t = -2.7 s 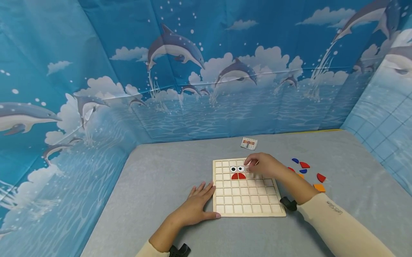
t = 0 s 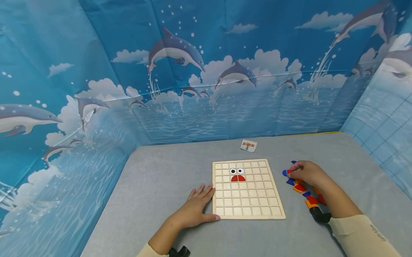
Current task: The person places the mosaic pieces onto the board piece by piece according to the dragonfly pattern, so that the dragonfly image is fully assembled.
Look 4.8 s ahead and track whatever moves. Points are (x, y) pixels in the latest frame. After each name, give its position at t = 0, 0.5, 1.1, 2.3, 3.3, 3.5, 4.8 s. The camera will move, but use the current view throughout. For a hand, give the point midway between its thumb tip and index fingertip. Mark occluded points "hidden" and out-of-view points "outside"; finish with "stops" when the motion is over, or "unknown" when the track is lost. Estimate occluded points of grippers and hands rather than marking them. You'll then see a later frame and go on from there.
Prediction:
red quarter-circle piece: (290, 172) (288, 171) (279, 164) (251, 181) (236, 184) stops
right hand: (297, 174) (295, 172) (283, 166) (255, 178) (241, 182) (241, 182) (240, 185)

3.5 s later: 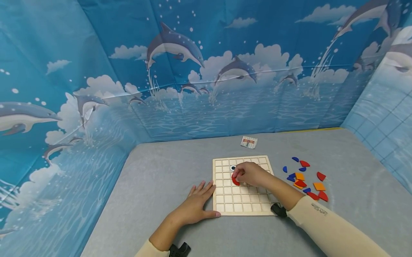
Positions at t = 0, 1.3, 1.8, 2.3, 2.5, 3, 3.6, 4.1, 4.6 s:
right hand: (241, 179) (240, 182) (242, 178) (251, 166) (257, 162) (279, 155) (302, 153) (307, 159) (309, 164)

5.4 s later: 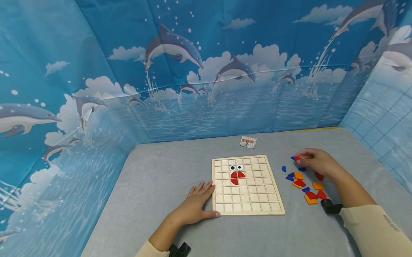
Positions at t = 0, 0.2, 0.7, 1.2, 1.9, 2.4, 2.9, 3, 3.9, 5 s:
red quarter-circle piece: (298, 158) (292, 157) (273, 163) (252, 173) (242, 180) stops
right hand: (302, 159) (295, 157) (277, 161) (260, 171) (251, 178) (250, 179) (250, 179) (250, 179) (262, 160) (300, 170)

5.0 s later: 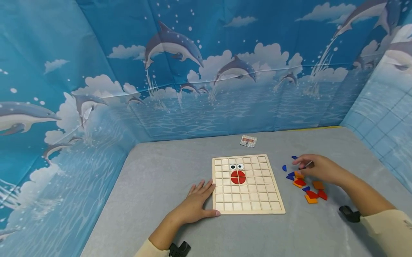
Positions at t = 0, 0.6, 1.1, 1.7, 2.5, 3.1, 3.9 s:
orange square piece: (299, 175) (299, 175) (299, 174) (281, 170) (253, 169) (250, 172) (250, 173)
right hand: (301, 170) (305, 177) (306, 176) (288, 172) (261, 170) (257, 174) (260, 168)

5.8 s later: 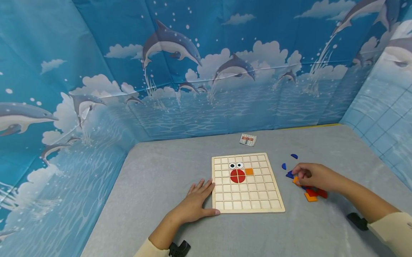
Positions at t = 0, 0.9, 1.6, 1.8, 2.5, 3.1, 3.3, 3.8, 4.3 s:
orange square piece: (297, 181) (296, 181) (276, 178) (271, 177) (254, 178) (251, 178) stops
right hand: (300, 180) (303, 184) (283, 179) (277, 179) (261, 178) (258, 179) (258, 179) (259, 176) (272, 166)

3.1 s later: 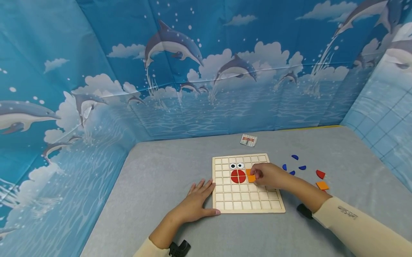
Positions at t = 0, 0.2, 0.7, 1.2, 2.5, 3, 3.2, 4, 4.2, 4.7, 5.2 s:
red quarter-circle piece: (321, 174) (321, 174) (321, 174) (321, 174) (321, 174) (320, 172) (320, 173) (320, 173) (320, 173) (319, 171) (296, 167)
right hand: (259, 180) (258, 180) (260, 176) (272, 167) (322, 165) (324, 172) (324, 174) (326, 175) (326, 175) (323, 175) (301, 169)

